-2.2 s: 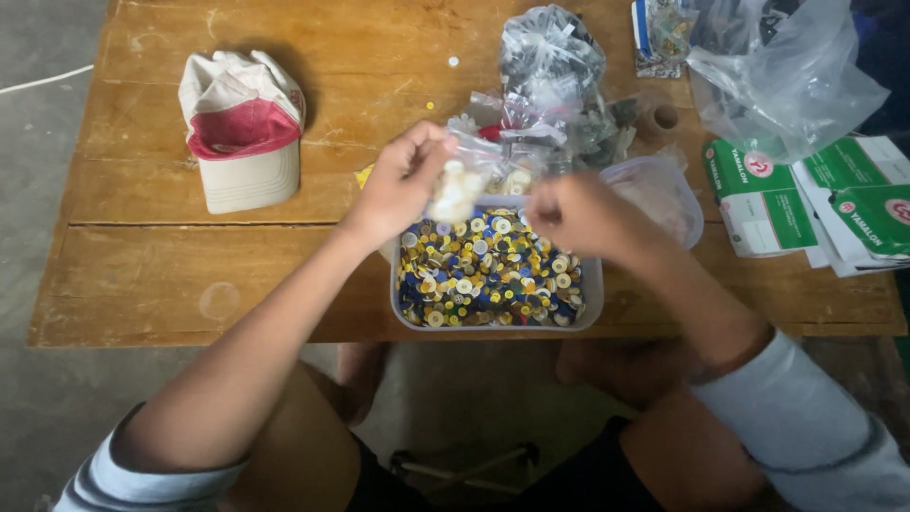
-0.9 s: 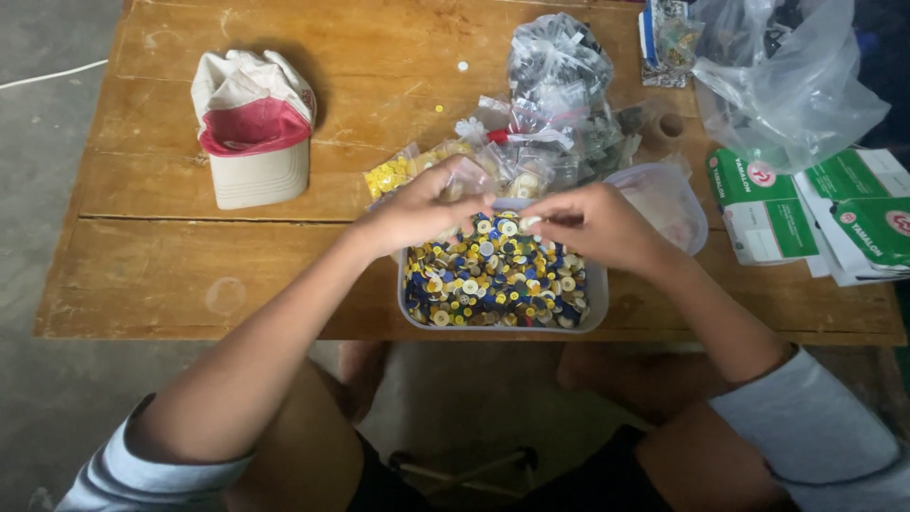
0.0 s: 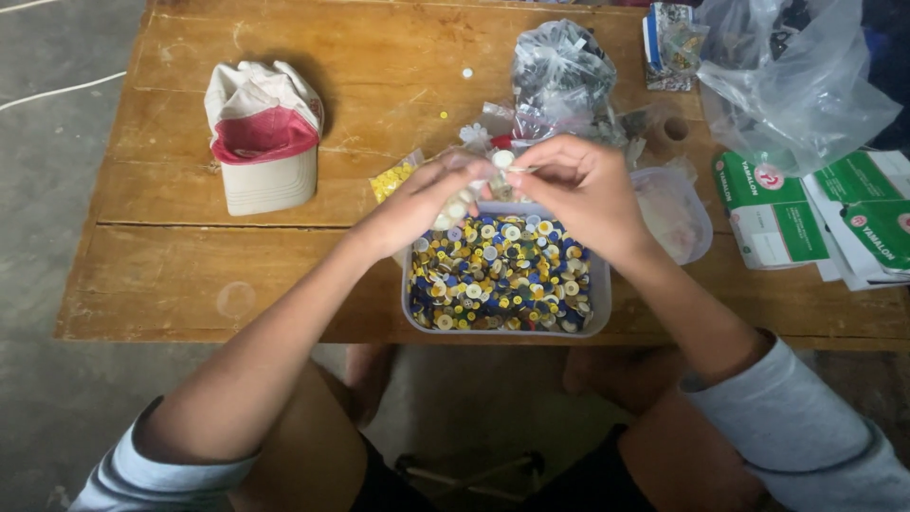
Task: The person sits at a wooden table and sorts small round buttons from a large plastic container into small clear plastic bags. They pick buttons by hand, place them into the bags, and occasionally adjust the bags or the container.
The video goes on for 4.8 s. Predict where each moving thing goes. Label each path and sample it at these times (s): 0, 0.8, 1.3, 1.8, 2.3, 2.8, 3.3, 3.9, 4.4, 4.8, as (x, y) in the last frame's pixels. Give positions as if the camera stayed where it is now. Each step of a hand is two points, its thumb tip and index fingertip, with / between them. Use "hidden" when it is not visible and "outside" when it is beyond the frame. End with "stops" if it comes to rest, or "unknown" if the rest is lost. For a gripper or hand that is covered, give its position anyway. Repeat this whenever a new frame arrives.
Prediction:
white round button: (502, 158) (484, 194) hidden hidden hidden hidden hidden hidden hidden hidden
left hand: (481, 167)/(497, 172) (503, 220)/(502, 184) (499, 223)/(499, 184) (468, 154)/(476, 166) (468, 184)/(476, 175) (472, 171)/(479, 179) (463, 166)/(479, 183) (469, 172)/(481, 190) (474, 174)/(484, 184) (485, 222)/(475, 200)
right hand: (514, 183)/(513, 162) (508, 199)/(493, 188) (501, 200)/(489, 193) (521, 250)/(517, 244) (521, 260)/(528, 261) (509, 250)/(486, 245) (551, 292)/(557, 271) (544, 279)/(532, 267) (539, 288)/(536, 278) (517, 293)/(513, 273)

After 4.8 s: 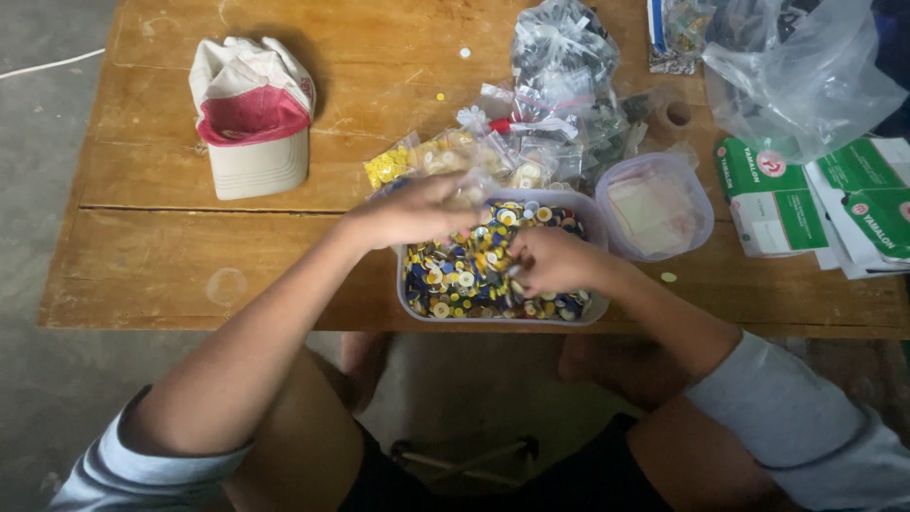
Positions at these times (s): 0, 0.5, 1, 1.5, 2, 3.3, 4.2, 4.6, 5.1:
small clear zip bag of white buttons: (466, 192) (461, 212) (460, 205) (461, 214) (462, 252) (452, 192) (445, 171) stops
left hand: (484, 211)/(473, 187) (472, 254)/(482, 200) (465, 235)/(479, 201) (456, 237)/(473, 205) (463, 266)/(462, 256) (460, 210)/(467, 177) (443, 196)/(471, 173) (445, 199)/(466, 168) (448, 194)/(463, 166)
right hand: (515, 282)/(510, 261) (485, 252)/(472, 228) (482, 241)/(475, 222) (536, 233)/(537, 236) (516, 281)/(527, 282) (507, 291)/(505, 280) (456, 257)/(452, 246) (493, 242)/(514, 252) (457, 245)/(451, 242)

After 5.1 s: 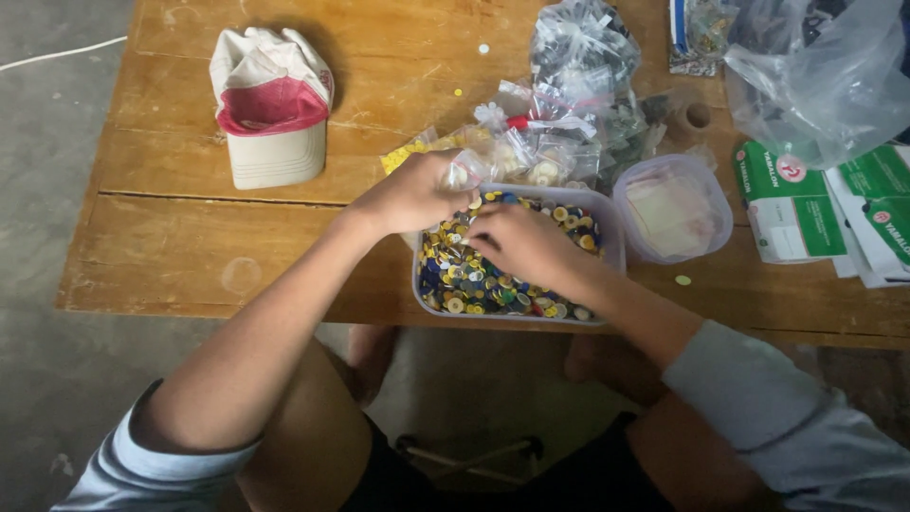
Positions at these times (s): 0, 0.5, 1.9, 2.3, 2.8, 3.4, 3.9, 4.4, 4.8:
small clear zip bag of white buttons: (462, 174) (475, 189) (485, 167) (487, 158) (487, 171) (482, 160) (473, 168) stops
left hand: (467, 191)/(483, 163) (494, 211)/(495, 193) (510, 158)/(504, 169) (510, 175)/(492, 159) (511, 192)/(498, 176) (516, 178)/(509, 171) (497, 168)/(497, 155) (495, 156)/(500, 153) (491, 140)/(507, 144)
right hand: (473, 242)/(466, 239) (524, 201)/(511, 188) (531, 224)/(515, 216) (545, 243)/(545, 236) (527, 238)/(525, 232) (474, 267)/(459, 249) (534, 249)/(546, 247) (512, 303)/(483, 251) (503, 239)/(486, 226)

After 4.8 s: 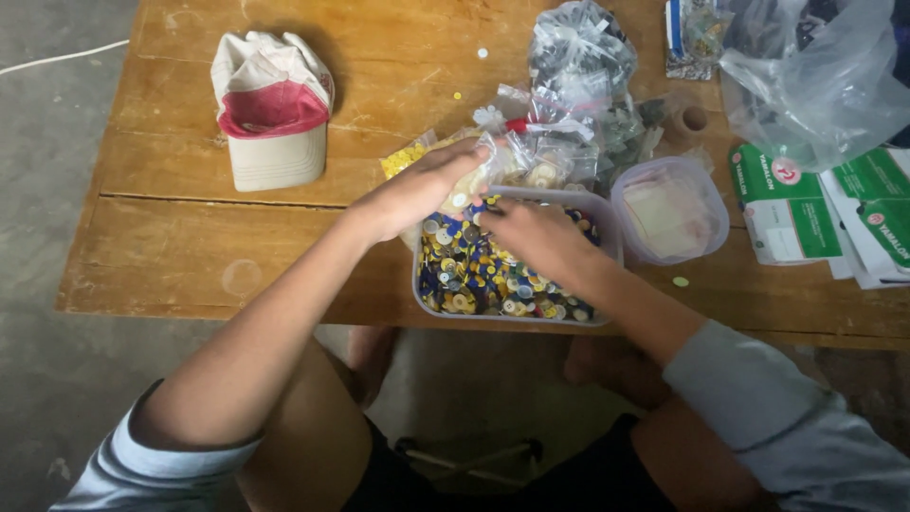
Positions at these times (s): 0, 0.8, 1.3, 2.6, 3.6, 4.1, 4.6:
small clear zip bag of white buttons: (473, 174) (480, 194) (480, 174) stops
left hand: (488, 140)/(504, 144) (506, 189)/(510, 177) (507, 175)/(502, 166) (502, 187)/(500, 169) (501, 183)/(495, 166) stops
right hand: (500, 239)/(484, 226) (539, 283)/(521, 218) (503, 241)/(499, 219) (499, 260)/(482, 252) (506, 288)/(532, 279) (508, 251)/(528, 252) (527, 224)/(511, 220)

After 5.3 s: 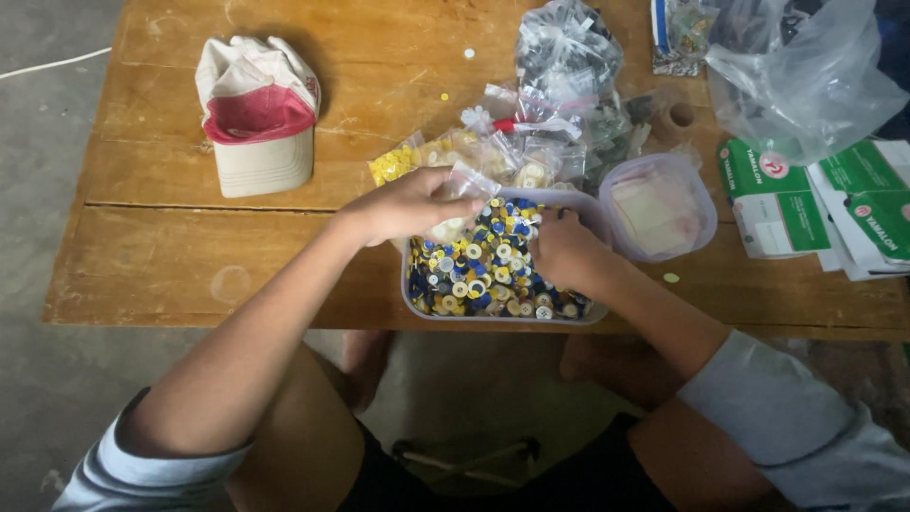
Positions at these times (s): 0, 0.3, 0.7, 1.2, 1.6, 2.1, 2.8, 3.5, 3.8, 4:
small clear zip bag of white buttons: (459, 201) (459, 205) (453, 192) (450, 195) (453, 198) (457, 197) (453, 197) (463, 189) stops
small white button: hidden hidden hidden hidden hidden hidden (479, 241) (478, 179) hidden hidden
left hand: (460, 194)/(461, 185) (479, 199)/(474, 195) (465, 188)/(459, 185) (467, 194)/(461, 191) (469, 197)/(463, 194) (471, 196)/(469, 195) (466, 182)/(462, 188) (489, 189)/(480, 176) (487, 186)/(478, 172) (486, 191)/(476, 179)
right hand: (530, 242)/(556, 222) (503, 245)/(534, 233) (482, 227)/(503, 232) (506, 234)/(478, 218) (501, 234)/(468, 219) (499, 230)/(475, 220) (483, 238)/(479, 235) (495, 177)/(487, 171) (477, 189)/(474, 183) (478, 193)/(471, 184)

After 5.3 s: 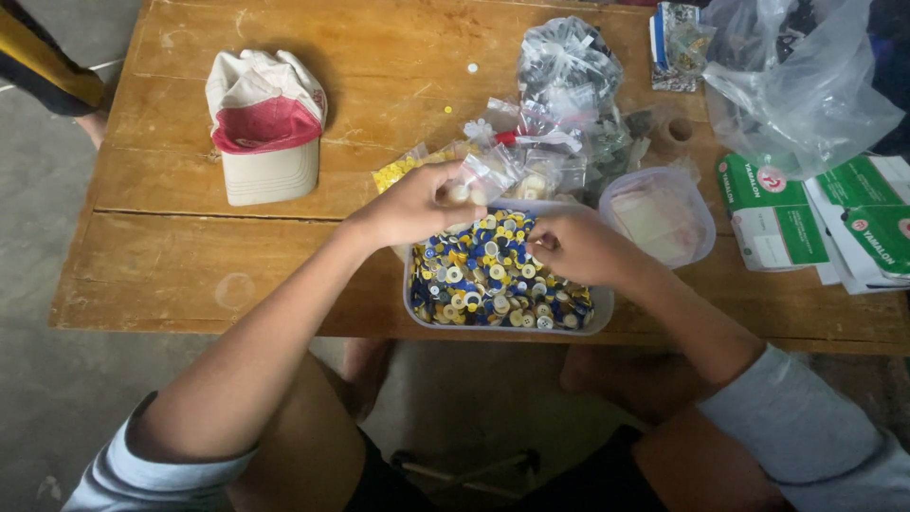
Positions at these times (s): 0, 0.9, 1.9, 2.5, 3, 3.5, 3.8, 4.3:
small clear zip bag of white buttons: (476, 183) (481, 185) (469, 158) (451, 157) (461, 176) (446, 177) stops
left hand: (480, 213)/(485, 197) (490, 216)/(492, 211) (473, 174)/(473, 163) (463, 181)/(466, 159) (476, 156)/(491, 157) (453, 148)/(467, 153) (461, 141)/(475, 151) (458, 141)/(471, 158)
right hand: (533, 257)/(532, 250) (507, 249)/(507, 241) (474, 253)/(470, 220) (511, 258)/(503, 255) (475, 247)/(458, 220) (505, 253)/(508, 240) (448, 311)/(418, 278) (463, 286)/(448, 265)

